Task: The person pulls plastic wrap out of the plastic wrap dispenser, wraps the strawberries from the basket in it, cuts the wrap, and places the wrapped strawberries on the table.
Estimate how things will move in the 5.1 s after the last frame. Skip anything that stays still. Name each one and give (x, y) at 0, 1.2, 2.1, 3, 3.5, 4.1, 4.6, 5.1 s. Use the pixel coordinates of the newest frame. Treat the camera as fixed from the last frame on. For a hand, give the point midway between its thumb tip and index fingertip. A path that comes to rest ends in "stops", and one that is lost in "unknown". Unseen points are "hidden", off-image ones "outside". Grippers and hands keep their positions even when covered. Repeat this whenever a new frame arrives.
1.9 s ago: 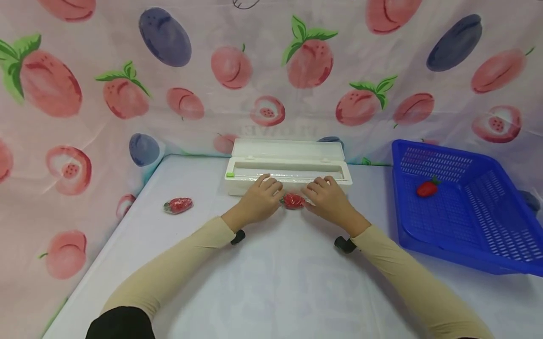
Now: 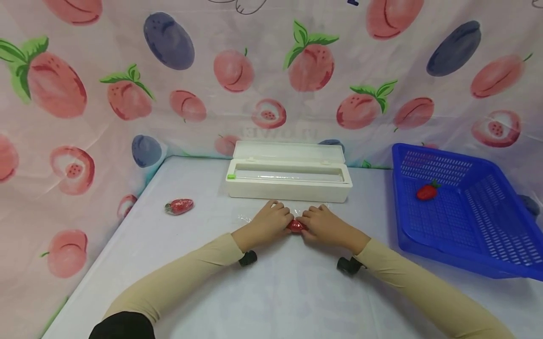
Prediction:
red strawberry: (295, 226) (297, 222) (295, 217) (293, 218) (296, 215) (295, 218) (295, 213) (295, 211)
left hand: (291, 226) (291, 222) (293, 215) (286, 220) (288, 213) stops
right hand: (302, 226) (303, 223) (303, 218) (301, 218) (302, 211) (301, 218) (302, 214) (304, 214)

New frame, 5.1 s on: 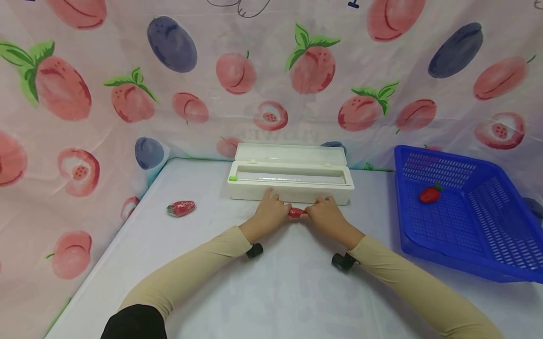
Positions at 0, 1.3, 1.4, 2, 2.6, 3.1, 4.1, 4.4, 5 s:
red strawberry: (296, 213) (309, 209) (308, 209) (297, 213) (298, 214) (298, 213) (295, 205) (297, 207) (272, 204)
clear plastic wrap sheet: (296, 213) (305, 208) (304, 208) (297, 216) (298, 214) (298, 213) (295, 205) (297, 207) (272, 204)
left hand: (290, 214) (286, 218) (287, 219) (293, 211) (294, 214) (291, 209) (283, 206) (283, 206) (267, 208)
right hand: (306, 216) (313, 212) (312, 212) (300, 215) (301, 213) (304, 215) (310, 214) (305, 210) (276, 205)

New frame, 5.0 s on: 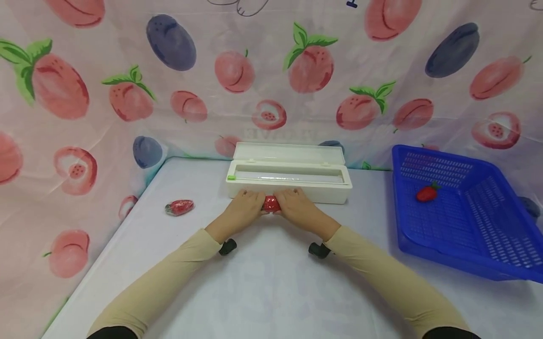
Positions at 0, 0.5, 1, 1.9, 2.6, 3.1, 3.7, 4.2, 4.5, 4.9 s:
red strawberry: (271, 203) (230, 205) (198, 214) (182, 216) stops
clear plastic wrap sheet: (271, 203) (230, 205) (198, 214) (182, 216) stops
left hand: (266, 207) (223, 209) (189, 219) (173, 221) (209, 174) (252, 174) (266, 180) stops
right hand: (275, 204) (238, 205) (211, 214) (194, 215) (232, 178) (283, 172) (321, 183) (325, 189) stops

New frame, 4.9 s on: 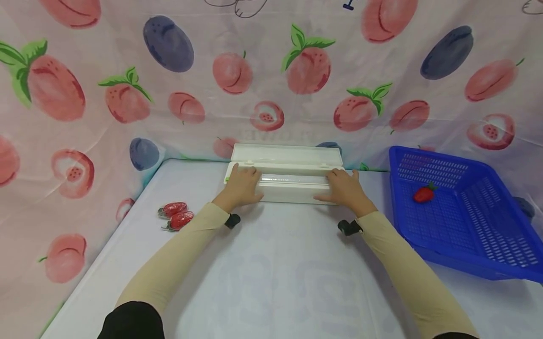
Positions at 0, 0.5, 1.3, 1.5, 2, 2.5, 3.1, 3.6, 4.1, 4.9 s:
clear plastic wrap sheet: hidden (290, 177) (289, 173) (289, 173) (289, 171) (290, 169) (290, 165) (291, 160) (292, 157) (293, 155)
left hand: (262, 185) (264, 175) (247, 171) (246, 169) (245, 164) (242, 158) (240, 151) (240, 142) (237, 136) (235, 131)
right hand: (322, 188) (321, 180) (334, 175) (336, 173) (339, 167) (342, 160) (347, 150) (352, 143) (358, 134) (366, 130)

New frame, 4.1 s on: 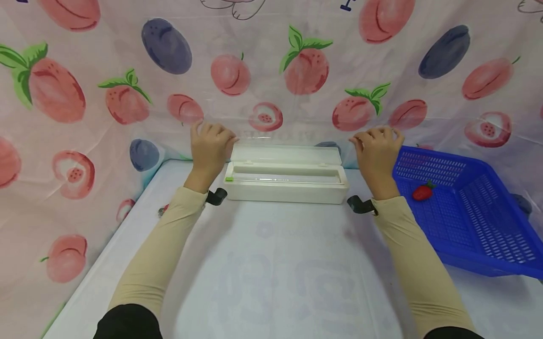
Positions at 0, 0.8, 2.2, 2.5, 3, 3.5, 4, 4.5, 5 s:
clear plastic wrap sheet: (291, 157) (292, 155) (287, 222) stops
left hand: (236, 137) (234, 133) (237, 246) (240, 241) (233, 189) (230, 181) stops
right hand: (356, 134) (364, 130) (345, 250) (337, 243) (351, 206) (403, 163) (425, 170) (442, 174) (431, 178)

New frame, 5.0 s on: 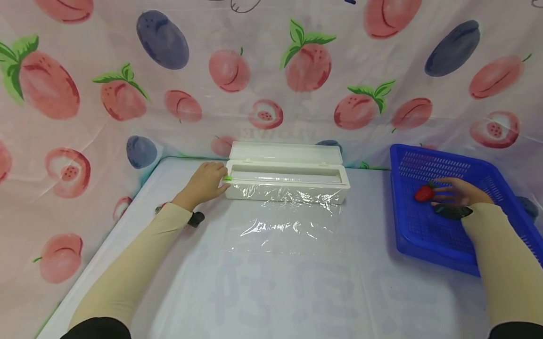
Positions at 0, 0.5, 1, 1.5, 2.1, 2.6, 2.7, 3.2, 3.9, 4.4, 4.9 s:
red strawberry: (424, 194) (408, 190) (403, 184) (407, 172) (415, 149) (363, 156) (354, 160) (307, 199) (284, 234) stops
right hand: (435, 180) (412, 179) (403, 182) (413, 171) (418, 148) (367, 153) (356, 158) (311, 196) (287, 229) (286, 230) (294, 225)

